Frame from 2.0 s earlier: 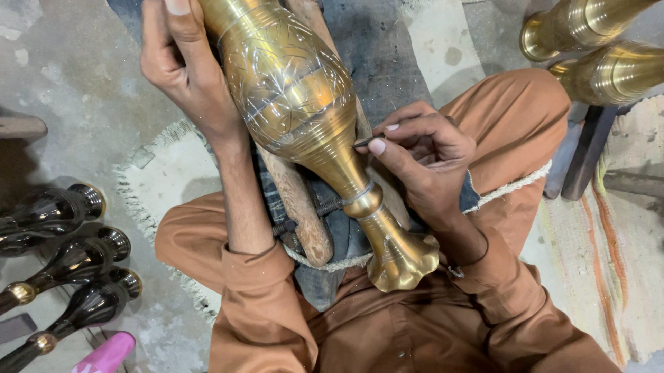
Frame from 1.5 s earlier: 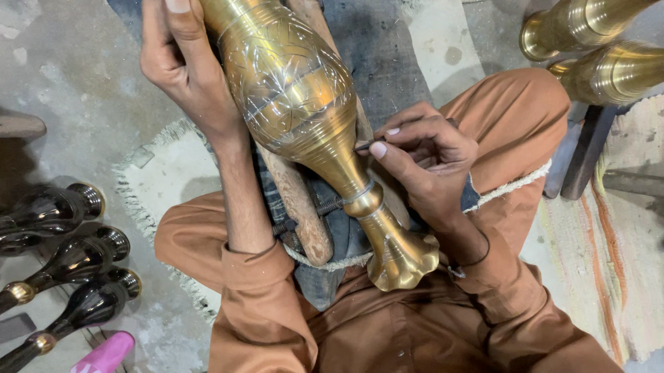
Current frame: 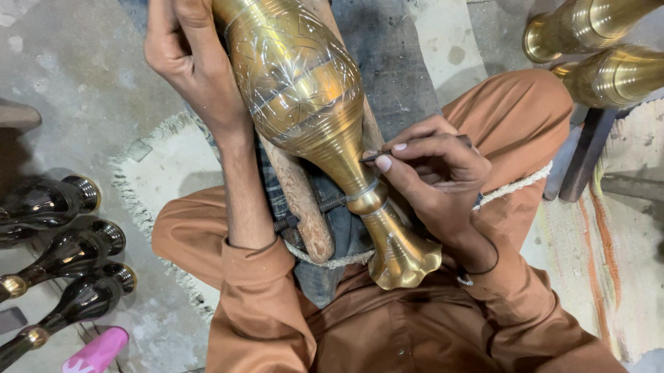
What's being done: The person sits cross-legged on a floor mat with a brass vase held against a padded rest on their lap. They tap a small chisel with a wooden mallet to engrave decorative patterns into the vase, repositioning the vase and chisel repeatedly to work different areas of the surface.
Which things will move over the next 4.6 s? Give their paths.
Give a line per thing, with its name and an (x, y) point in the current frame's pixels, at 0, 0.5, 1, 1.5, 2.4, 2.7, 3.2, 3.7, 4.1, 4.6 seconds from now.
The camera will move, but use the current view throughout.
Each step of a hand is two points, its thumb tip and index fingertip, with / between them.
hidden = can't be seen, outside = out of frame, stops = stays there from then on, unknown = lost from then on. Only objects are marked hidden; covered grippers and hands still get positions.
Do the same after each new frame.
small metal chisel: (414, 149) (417, 149) (420, 152) (423, 163) (413, 130) (413, 129) (414, 128) (414, 133) (415, 136) (416, 145)
right hand: (383, 161)/(395, 151) (388, 161)/(399, 153) (390, 164)/(401, 156) (388, 173)/(397, 168) (387, 143)/(397, 128) (386, 142)/(398, 127) (385, 142)/(397, 130) (386, 145)/(399, 134) (386, 148)/(399, 137) (387, 153)/(397, 144)

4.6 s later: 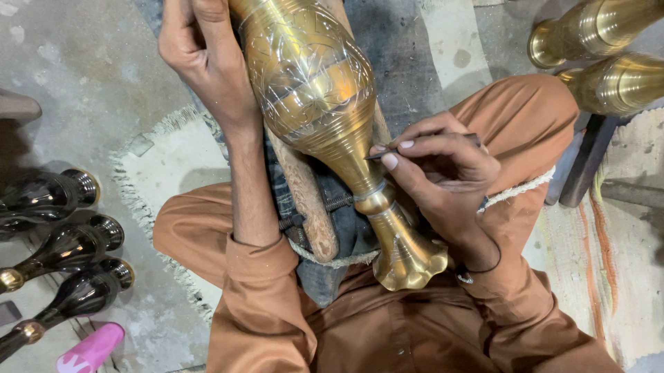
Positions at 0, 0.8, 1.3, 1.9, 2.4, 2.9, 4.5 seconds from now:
engraved brass vase: (325, 121) (326, 118) (326, 119) (326, 118) (328, 117) (335, 111) (327, 101)
small metal chisel: (421, 147) (423, 151) (424, 163) (424, 159) (425, 162) (426, 144) (476, 157)
left hand: outside/(220, 27) outside/(224, 26) outside/(222, 24) outside/(222, 26) outside/(222, 20) outside/(229, 25) outside
right hand: (391, 154)/(402, 146) (390, 160)/(402, 153) (387, 166)/(399, 159) (384, 168)/(397, 161) (385, 167)/(398, 161) (395, 169)/(391, 148) (446, 174)/(455, 166)

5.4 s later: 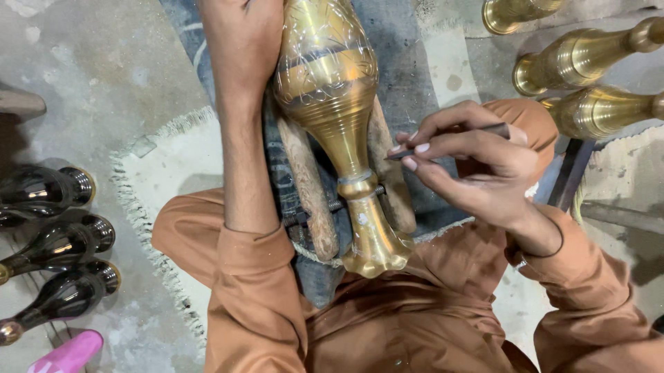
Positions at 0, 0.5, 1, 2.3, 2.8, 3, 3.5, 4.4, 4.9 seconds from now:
engraved brass vase: (334, 105) (352, 107) (364, 108) (363, 111) (356, 112) (352, 113) (348, 115) (334, 119) (328, 118)
small metal chisel: (447, 143) (423, 133) (419, 130) (420, 127) (416, 131) (417, 132) (415, 132) (405, 132) (405, 132)
left hand: outside outside/(280, 24) outside/(291, 24) (295, 0)/(284, 29) outside/(278, 26) (282, 0)/(274, 29) outside/(267, 26) outside/(246, 25) outside/(243, 25)
right hand: (416, 162)/(421, 151) (388, 147)/(387, 134) (381, 142)/(380, 128) (382, 144)/(381, 133) (381, 147)/(382, 138) (382, 153)/(379, 141) (379, 156)/(377, 142) (373, 157)/(372, 145) (378, 158)/(376, 149)

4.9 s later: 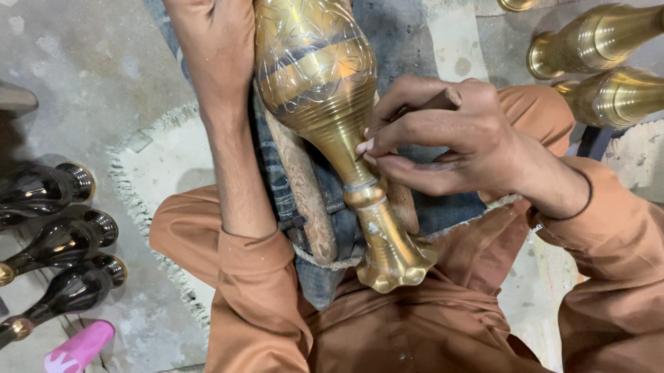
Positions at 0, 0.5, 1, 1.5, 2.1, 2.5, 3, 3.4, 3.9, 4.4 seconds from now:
engraved brass vase: (328, 109) (328, 107) (336, 103) (337, 104) (335, 104) (333, 105) (330, 107) (327, 107) (319, 104) (316, 116)
small metal chisel: (409, 126) (408, 122) (412, 128) (410, 125) (413, 119) (412, 118) (407, 116) (407, 117) (407, 104) (412, 136)
left hand: outside/(234, 10) outside/(238, 7) outside/(247, 5) outside/(254, 7) outside/(246, 6) outside/(249, 6) outside/(237, 6) outside/(236, 10) outside outside
right hand: (379, 155)/(377, 146) (380, 152)/(378, 141) (370, 139)/(371, 126) (366, 138)/(365, 122) (372, 144)/(370, 129) (375, 142)/(375, 131) (377, 141)/(373, 131) (371, 143)/(368, 133) (378, 128)/(383, 113) (394, 145)/(409, 128)

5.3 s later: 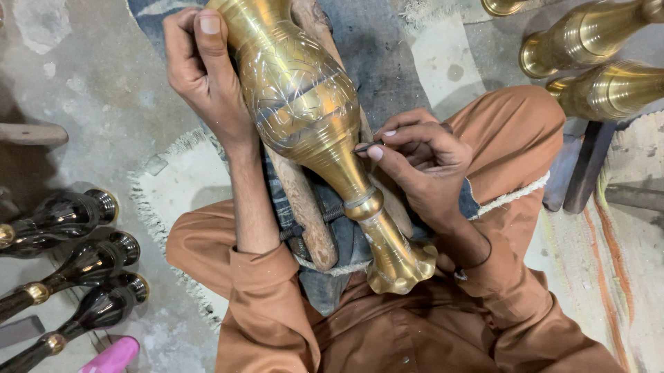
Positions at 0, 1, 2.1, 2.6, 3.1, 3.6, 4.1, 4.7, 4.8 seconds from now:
small metal chisel: (403, 139) (406, 140) (412, 152) (414, 160) (415, 159) (419, 170) (416, 171) (409, 137) (409, 137)
right hand: (378, 151)/(386, 141) (380, 150)/(391, 140) (383, 161)/(393, 151) (383, 167)/(394, 157) (385, 166)/(396, 159) (385, 176)/(393, 172) (382, 179)/(391, 169) (382, 150)/(391, 138) (381, 149)/(390, 137)

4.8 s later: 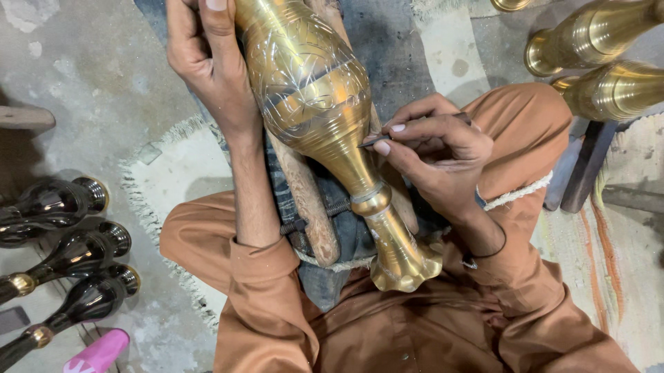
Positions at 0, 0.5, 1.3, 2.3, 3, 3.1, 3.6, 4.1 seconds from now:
engraved brass vase: (323, 124) (322, 125) (324, 124) (326, 123) (325, 121) (325, 121) (330, 117) (322, 95)
small metal chisel: (413, 132) (413, 137) (416, 149) (419, 152) (416, 164) (417, 160) (463, 175) (440, 202)
left hand: outside/(228, 15) (208, 2)/(230, 20) (210, 5)/(231, 22) (214, 1)/(229, 18) outside/(231, 16) outside/(234, 15) (224, 9)/(238, 11) outside
right hand: (384, 144)/(394, 131) (383, 147)/(393, 137) (383, 153)/(393, 145) (383, 158)/(395, 148) (378, 169)/(387, 162) (378, 166)/(389, 158) (441, 187)/(458, 180) (413, 212)/(428, 204)

